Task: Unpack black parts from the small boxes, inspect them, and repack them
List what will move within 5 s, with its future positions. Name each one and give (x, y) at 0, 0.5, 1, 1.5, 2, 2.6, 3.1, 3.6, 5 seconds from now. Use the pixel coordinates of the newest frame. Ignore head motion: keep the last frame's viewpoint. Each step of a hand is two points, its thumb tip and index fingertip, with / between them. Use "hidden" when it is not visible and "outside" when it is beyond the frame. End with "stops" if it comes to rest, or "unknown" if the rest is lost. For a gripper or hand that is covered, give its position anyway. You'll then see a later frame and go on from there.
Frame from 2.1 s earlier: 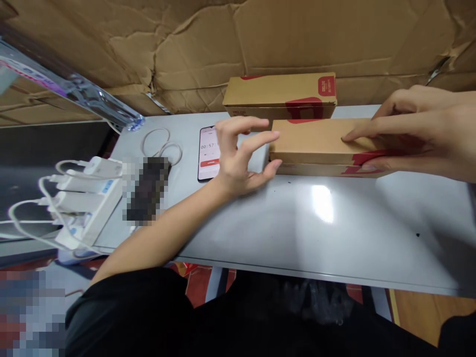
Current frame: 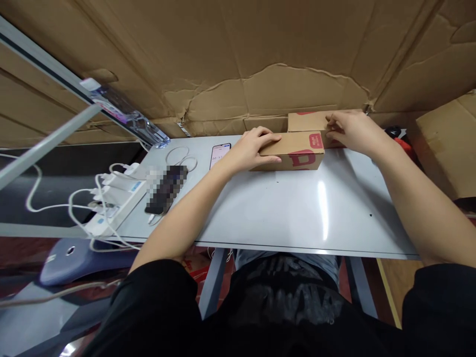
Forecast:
small cardboard box with red print: (318, 124) (354, 119) stops
small cardboard box with red print: (286, 151) (285, 149) (277, 153) (277, 155) (278, 155) (287, 158) (295, 158) (297, 153) (293, 158)
left hand: (280, 161)/(282, 140) (235, 120)/(239, 124) (247, 145)/(251, 140) (248, 154)/(249, 140) (245, 154)/(239, 139) (262, 167)/(254, 136) (274, 170)/(273, 135) (274, 147)/(272, 126) (273, 156)/(276, 160)
right hand: (332, 133)/(331, 131) (314, 138)/(316, 129) (324, 138)/(316, 130) (324, 138)/(315, 131) (331, 132)/(319, 124) unknown

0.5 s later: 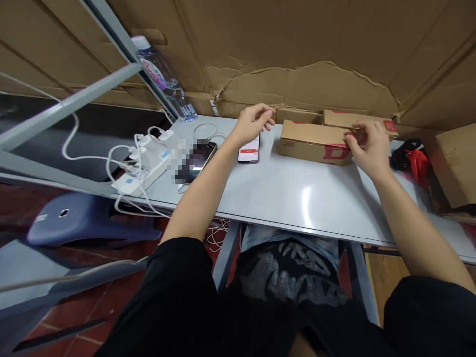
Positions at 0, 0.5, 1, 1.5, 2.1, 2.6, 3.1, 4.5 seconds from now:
small cardboard box with red print: (316, 142) (315, 143) (319, 144) (321, 144) (329, 147) (342, 147) (337, 145) (344, 146)
left hand: (274, 106)/(273, 112) (284, 131)/(284, 128) (283, 140)/(280, 129) (279, 141)/(272, 126) (293, 154)/(288, 125) (305, 159)/(307, 127) (304, 139)/(303, 119) (302, 147)/(300, 152)
right hand: (343, 136)/(343, 129) (355, 137)/(344, 129) (359, 136)/(346, 130) (363, 132)/(350, 124) unknown

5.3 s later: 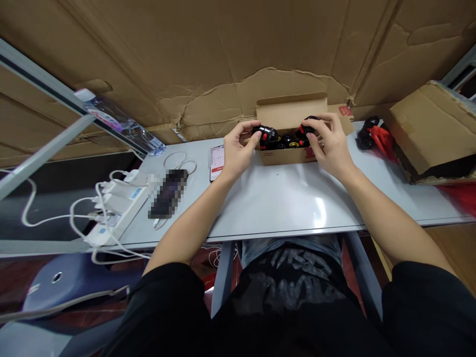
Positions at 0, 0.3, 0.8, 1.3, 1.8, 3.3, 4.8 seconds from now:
black cylindrical part with red band: (266, 134) (276, 136) (278, 143) (271, 160) (267, 162) stops
black cylindrical part with red band: (309, 127) (296, 142) (292, 149) (281, 163) stops
black cylindrical part with red band: hidden hidden hidden hidden hidden (262, 141) (267, 176)
black cylindrical part with red band: hidden hidden hidden hidden hidden (305, 132) (303, 144)
left hand: (262, 132)/(260, 124) (274, 142)/(272, 129) (277, 152)/(273, 138) (275, 170)/(272, 160) (268, 172)/(262, 165) (262, 151)/(260, 141) (267, 151)/(266, 147)
right hand: (308, 135)/(298, 124) (297, 151)/(288, 136) (292, 156)/(283, 143) (288, 170)/(273, 162) (289, 166)/(278, 162) (303, 133)/(310, 120) (291, 150)/(297, 144)

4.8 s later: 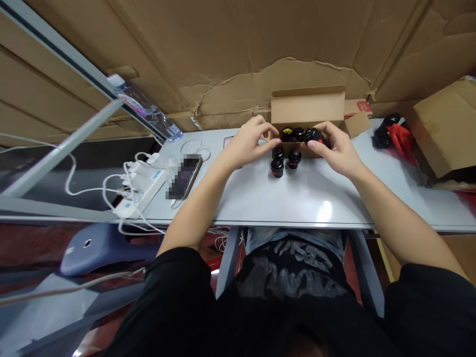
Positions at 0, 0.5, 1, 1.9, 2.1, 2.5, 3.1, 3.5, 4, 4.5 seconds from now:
black cylindrical part with red band: (317, 137) (312, 163) (310, 163) (310, 159) stops
black cylindrical part with red band: hidden hidden (289, 125) (294, 170) stops
black cylindrical part with red band: hidden hidden hidden hidden hidden (282, 122) (323, 147) (309, 172) stops
black cylindrical part with red band: hidden hidden hidden (297, 133) (297, 133) (297, 133) (297, 133) (295, 132) (333, 158) (327, 170)
black cylindrical part with red band: hidden hidden hidden (313, 138) (313, 138) (313, 138) (313, 138) (313, 138) (312, 129) (311, 117)
left hand: (278, 143)/(278, 139) (296, 142)/(281, 132) (288, 125)/(280, 121) (297, 144)/(294, 142) (288, 133)/(288, 128) (284, 127)/(281, 118) (296, 127)/(295, 123) (293, 136)/(294, 127) (326, 164)/(331, 153) (324, 177)/(326, 167)
right hand: (304, 142)/(310, 137) (308, 169)/(310, 162) (304, 166)/(309, 157) (335, 130)/(324, 132) (332, 133)/(321, 138) (318, 138)/(310, 134) (319, 158)/(320, 144) (308, 169)/(308, 163) unknown

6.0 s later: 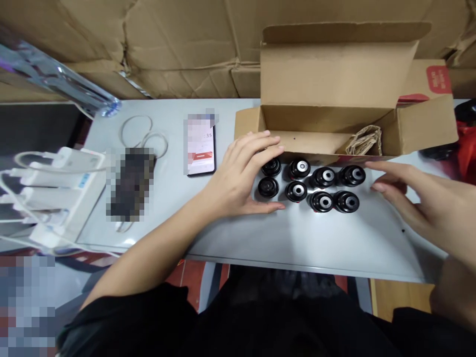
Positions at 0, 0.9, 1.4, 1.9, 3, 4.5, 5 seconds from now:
black cylindrical part with red band: (268, 187) (270, 186) (263, 187) (240, 154) (300, 112) (286, 120) (293, 112)
left hand: (282, 209)/(285, 148) (283, 198)/(284, 170) (272, 200)/(266, 185) (252, 176)/(230, 135) (262, 159)/(272, 148) (262, 161)/(269, 150) (261, 162)/(269, 150)
right hand: (377, 187)/(358, 166) (325, 193)/(326, 173) unknown

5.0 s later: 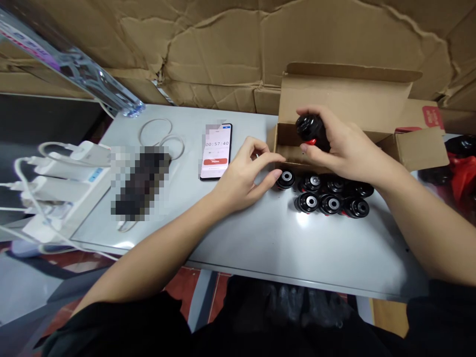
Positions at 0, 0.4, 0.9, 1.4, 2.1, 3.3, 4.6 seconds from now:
black cylindrical part with red band: (312, 130) (306, 133) (305, 136) (308, 137) (308, 140) (299, 135) (296, 133)
left hand: (277, 171)/(285, 161) (277, 170)/(285, 162) (278, 170)/(284, 162) (276, 170)/(284, 161) (276, 170)/(284, 161) (312, 147)/(292, 125) (286, 139)/(291, 129)
right hand: (301, 149)/(291, 114) (297, 151)/(284, 116) (298, 152)/(286, 115) (297, 156)/(286, 123) (296, 156)/(286, 131) (295, 151)/(274, 114) (312, 131)/(299, 125)

